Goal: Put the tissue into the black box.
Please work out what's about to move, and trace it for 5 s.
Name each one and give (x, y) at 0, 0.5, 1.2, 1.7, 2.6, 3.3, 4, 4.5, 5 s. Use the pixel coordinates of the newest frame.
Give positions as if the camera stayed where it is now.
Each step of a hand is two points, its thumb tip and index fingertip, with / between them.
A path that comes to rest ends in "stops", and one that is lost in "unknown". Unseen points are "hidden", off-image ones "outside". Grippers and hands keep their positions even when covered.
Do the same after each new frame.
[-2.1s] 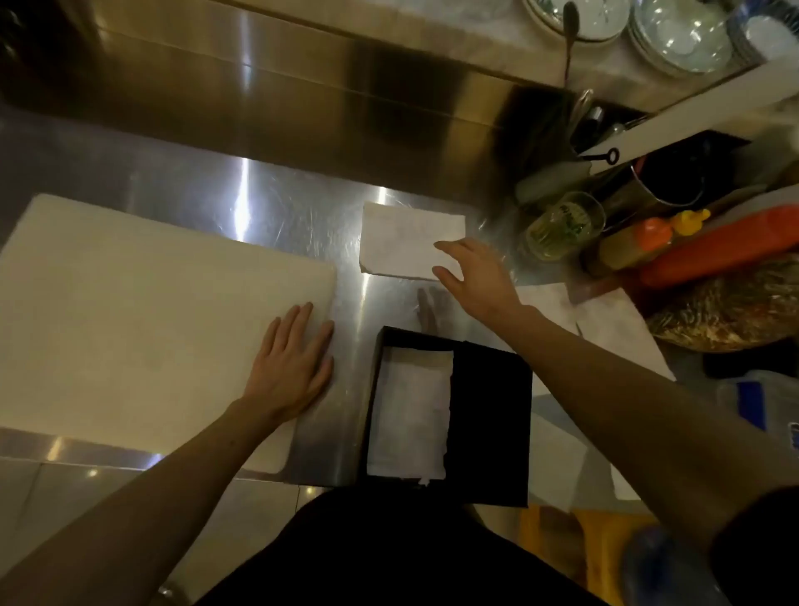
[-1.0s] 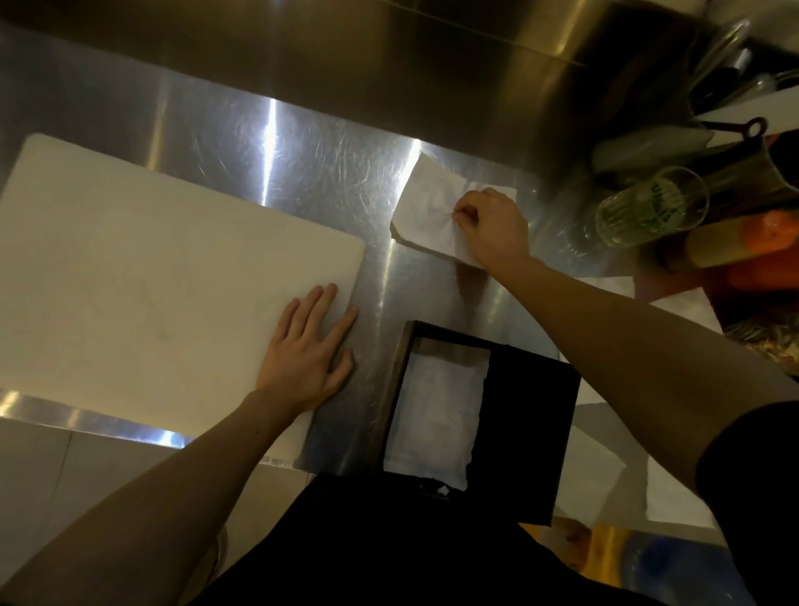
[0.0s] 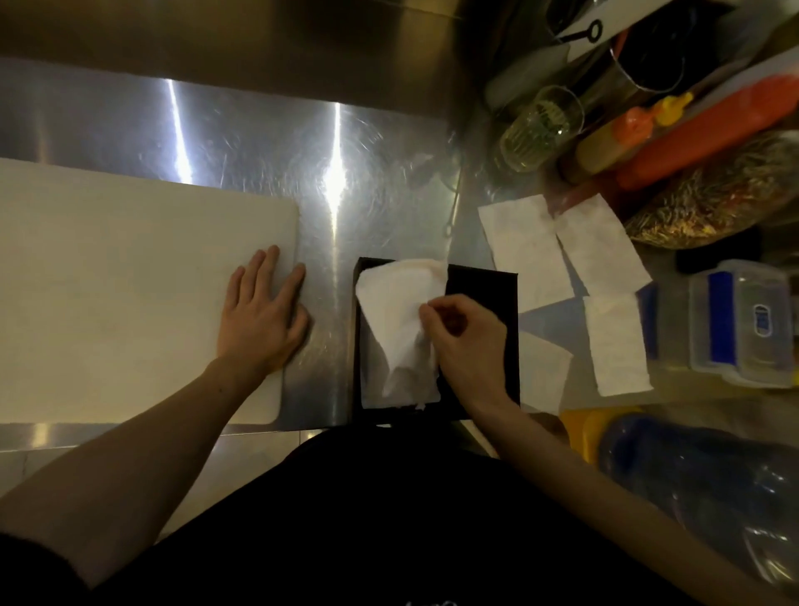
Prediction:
white paper tissue: (402, 319) (392, 336) (399, 324) (391, 341) (391, 341) (391, 341) hidden hidden hidden
white paper tissue: (526, 251) (526, 251) (526, 251) (526, 251) (513, 246) (498, 214) (400, 315) stops
right hand: (426, 308)/(424, 311) (399, 330)/(416, 311) (359, 350)/(375, 303) (405, 302)/(418, 263) (527, 250)/(531, 250) (535, 220)/(532, 221) (411, 335)/(413, 334) (389, 333)/(398, 303) (369, 343)/(389, 291)

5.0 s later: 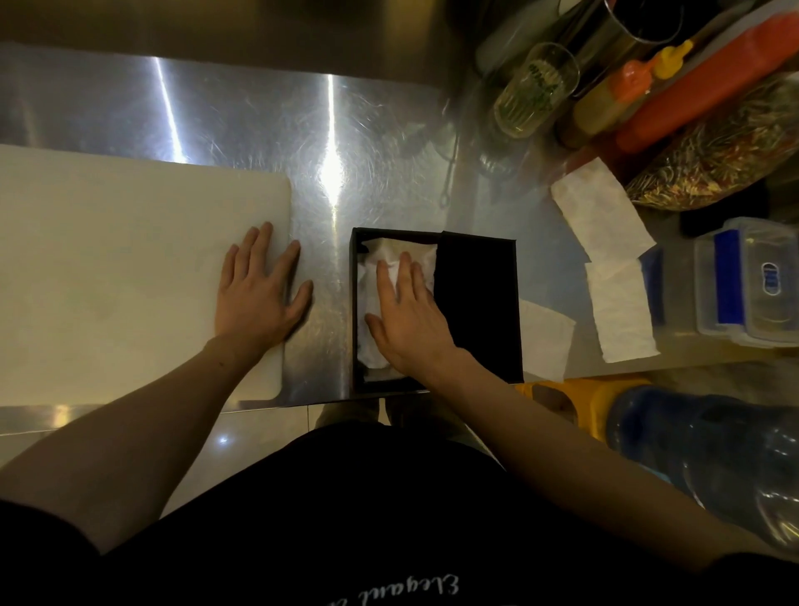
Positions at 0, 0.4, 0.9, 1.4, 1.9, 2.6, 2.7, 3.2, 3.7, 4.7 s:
white paper tissue: (393, 294) (395, 295) (392, 303) (390, 305) (389, 306) (381, 310) (382, 309) (389, 306) stops
white paper tissue: (544, 340) (544, 340) (544, 340) (544, 340) (544, 340) (544, 340) (544, 340) (544, 340) (544, 340) (535, 311)
right hand: (368, 315)/(386, 262) (378, 356)/(380, 331) (407, 350)/(396, 339) (399, 338)/(394, 332) (401, 336)/(403, 337) (388, 307)/(382, 276) (382, 295)/(390, 258) (361, 305)/(377, 259) (505, 270)/(511, 249) (550, 306)/(548, 301)

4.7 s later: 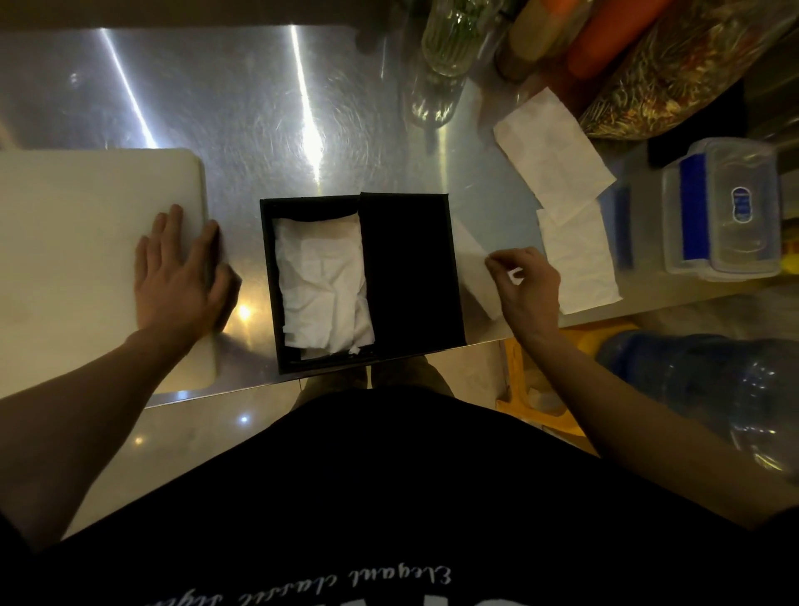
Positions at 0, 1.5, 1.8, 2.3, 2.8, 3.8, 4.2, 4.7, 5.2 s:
white paper tissue: (478, 269) (331, 274) (328, 275) (323, 286) (323, 286) (323, 286) (323, 286) hidden hidden
white paper tissue: (581, 257) (581, 257) (581, 257) (581, 257) (581, 257) (528, 257) (357, 270) (323, 282) (322, 285)
left hand: (222, 263)/(207, 223) (221, 265)/(205, 223) (222, 266)/(206, 223) (255, 262)/(236, 219) (308, 280)/(270, 242) (305, 287)/(259, 256) (267, 291)/(240, 246) (236, 304)/(210, 263) (234, 305)/(210, 265)
right hand: (492, 262)/(491, 257) (295, 299)/(307, 251) (290, 299)/(304, 248) (456, 266)/(476, 228) (560, 263)/(577, 236) (527, 263)/(522, 249) (361, 269)/(357, 255) (311, 304)/(320, 257) (304, 309)/(305, 265)

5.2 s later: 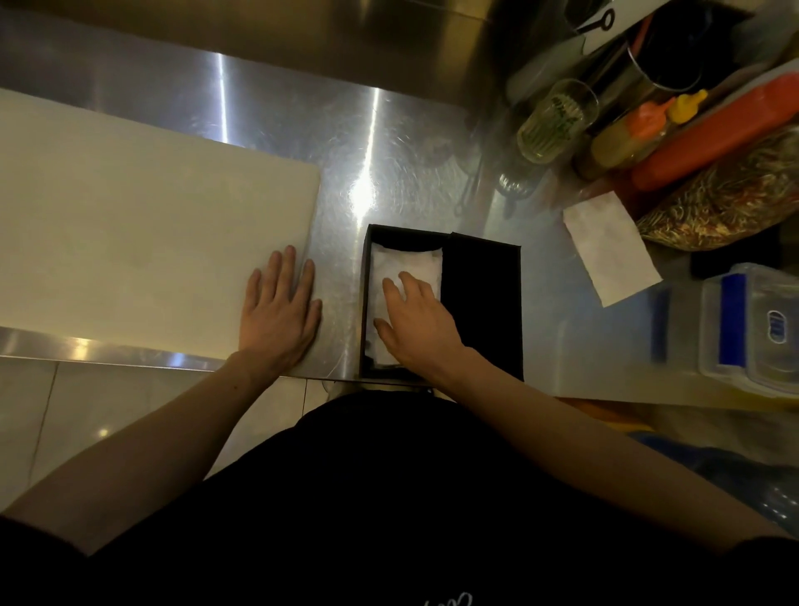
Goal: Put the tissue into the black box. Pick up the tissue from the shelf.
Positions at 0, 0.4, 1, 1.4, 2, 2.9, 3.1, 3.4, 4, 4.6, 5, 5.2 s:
white paper tissue: (611, 247) (611, 247) (611, 247) (606, 243) (555, 234) (396, 277) (401, 283) (402, 288) (402, 289) (405, 316) stops
left hand: (315, 300)/(303, 261) (315, 302)/(302, 264) (328, 302)/(310, 269) (340, 339)/(329, 277) (333, 304)/(327, 270) (318, 299)/(316, 263) (318, 299)/(315, 264) (318, 300)/(315, 264) (318, 300)/(315, 263) (312, 279)/(302, 242) (181, 370)/(121, 316) outside
right hand: (379, 317)/(389, 280) (475, 254)/(481, 228) (609, 255)/(622, 243) (611, 250)/(611, 249) (576, 247)/(570, 247) (387, 277)/(401, 241) (376, 291)/(392, 255) (370, 307)/(393, 267) (372, 299)/(393, 265) (374, 256)/(380, 212) (234, 288)/(197, 213) outside

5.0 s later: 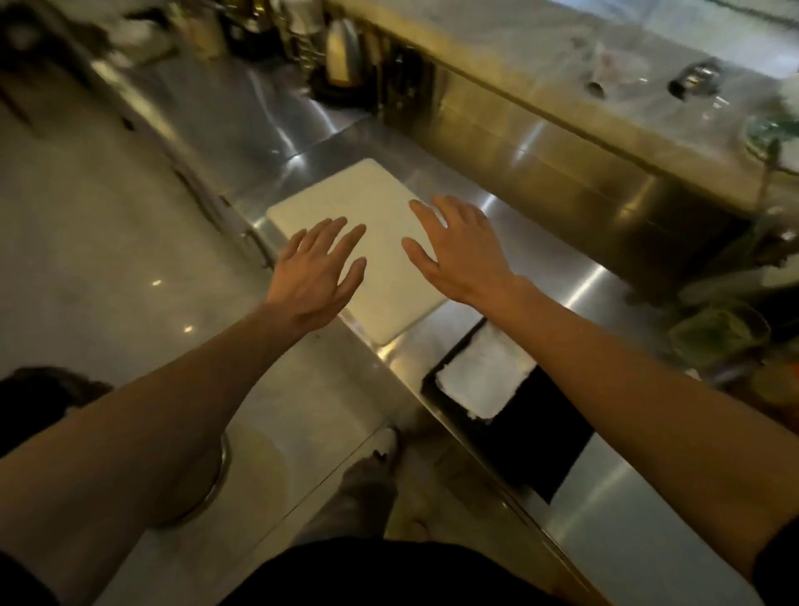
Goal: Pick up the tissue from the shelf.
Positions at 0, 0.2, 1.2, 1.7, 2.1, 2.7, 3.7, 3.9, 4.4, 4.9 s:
left hand: (360, 260)/(358, 229) (221, 267)/(211, 231) unknown
right hand: (409, 241)/(420, 208) (273, 223)/(275, 181) unknown

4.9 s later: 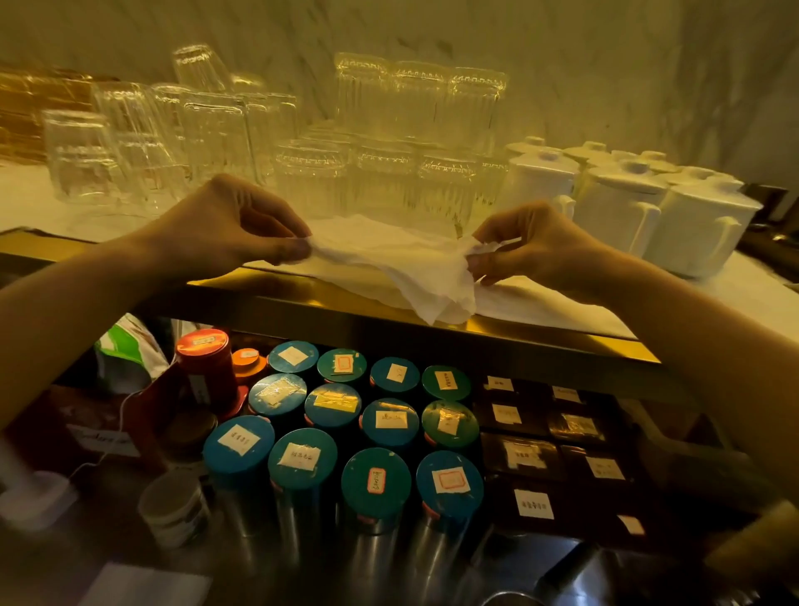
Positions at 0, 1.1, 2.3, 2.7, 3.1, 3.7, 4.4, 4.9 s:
white paper tissue: (397, 260) (407, 262) (365, 233) (241, 200) outside hidden hidden hidden
left hand: (311, 255)/(317, 241) (324, 271)/(338, 255) (298, 283)/(297, 238) (216, 334)/(208, 271) outside unknown
right hand: (471, 265)/(463, 255) (482, 255)/(476, 239) (434, 190)/(426, 173) (264, 96)/(268, 68) outside unknown

